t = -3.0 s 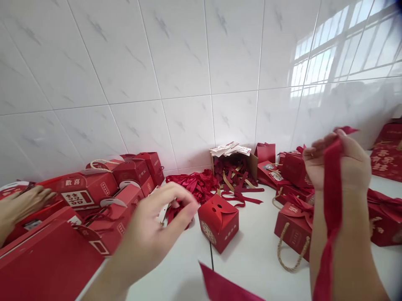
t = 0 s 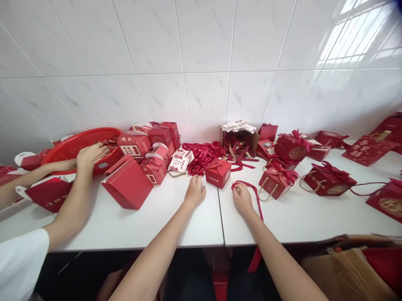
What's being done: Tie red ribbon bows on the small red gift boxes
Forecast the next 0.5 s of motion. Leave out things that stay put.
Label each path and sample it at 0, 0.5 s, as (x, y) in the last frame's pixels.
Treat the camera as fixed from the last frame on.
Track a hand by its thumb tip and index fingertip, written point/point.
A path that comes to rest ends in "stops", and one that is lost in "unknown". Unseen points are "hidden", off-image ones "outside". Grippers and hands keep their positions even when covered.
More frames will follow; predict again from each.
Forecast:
red satin ribbon: (258, 202) (261, 213)
right hand: (234, 188)/(233, 190) (240, 204)/(235, 205)

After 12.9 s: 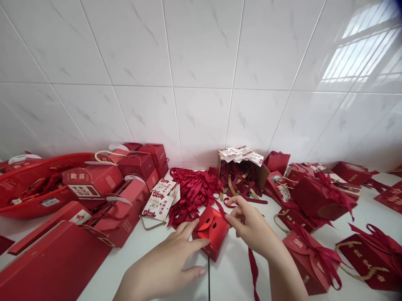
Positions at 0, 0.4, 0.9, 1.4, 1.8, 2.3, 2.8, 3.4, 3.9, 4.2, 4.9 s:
red satin ribbon: (252, 263) (250, 265) (249, 266) (246, 264) (245, 262) (244, 259) (244, 258) (258, 256) (248, 256) (245, 257) (261, 248)
left hand: (201, 272)/(209, 247) (207, 269)/(212, 235) (206, 266)/(209, 237) (206, 267)/(222, 244) (211, 263)/(219, 234) (214, 270)/(220, 225) (214, 271)/(220, 227) (215, 265)/(223, 232) (219, 259)/(223, 223) (221, 246)/(220, 214) (217, 238)/(205, 202)
right hand: (228, 215)/(226, 209) (229, 225)/(228, 221) (227, 229)/(226, 221) (224, 227)/(219, 222) (225, 224)/(216, 218) (222, 221)/(214, 211) (223, 222)/(214, 210) (226, 217)/(215, 208) (222, 218)/(213, 206) (222, 211)/(215, 205) (331, 262)/(316, 274)

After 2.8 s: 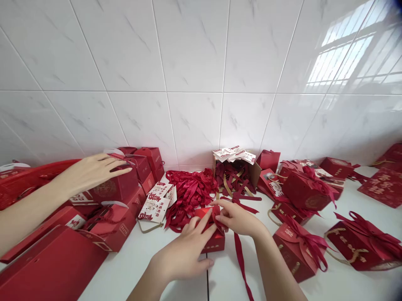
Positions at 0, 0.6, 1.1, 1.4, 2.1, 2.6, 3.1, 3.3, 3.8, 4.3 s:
red satin ribbon: (239, 249) (252, 246) (242, 248) (240, 248) (247, 228) (220, 238) (225, 242) (227, 242) (227, 244) (226, 246)
left hand: (211, 263)/(216, 223) (211, 258)/(219, 227) (215, 252)/(218, 218) (217, 239)/(215, 210) (213, 233)/(201, 200) (195, 209)/(194, 198) (194, 210)/(193, 196) (195, 211)/(195, 197) (202, 215)/(203, 204) (200, 213)/(205, 206)
right hand: (219, 217)/(209, 207) (221, 212)/(211, 204) (218, 214)/(209, 204) (217, 207)/(210, 202) (301, 231)/(290, 242) (217, 209)/(216, 214) (208, 217)/(208, 222) (210, 214)/(210, 220) (210, 213)/(209, 218) (210, 214)/(211, 221)

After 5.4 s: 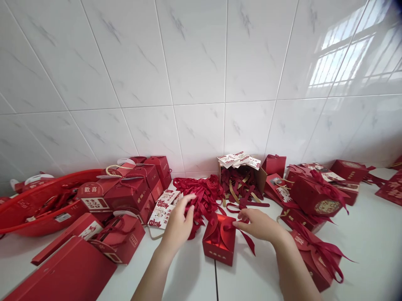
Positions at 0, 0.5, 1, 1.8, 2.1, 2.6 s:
red satin ribbon: (242, 232) (243, 231) (226, 224) (228, 212) (231, 208) (232, 205)
left hand: (193, 205)/(197, 196) (210, 227)/(211, 225) (206, 228)/(199, 236) (191, 212)/(192, 219) (189, 207)/(193, 220) (175, 197)/(189, 206)
right hand: (234, 222)/(239, 224) (230, 228)/(233, 221) (226, 219)/(228, 212) (247, 197)/(242, 192) (245, 196)/(244, 194) (239, 194)/(242, 198)

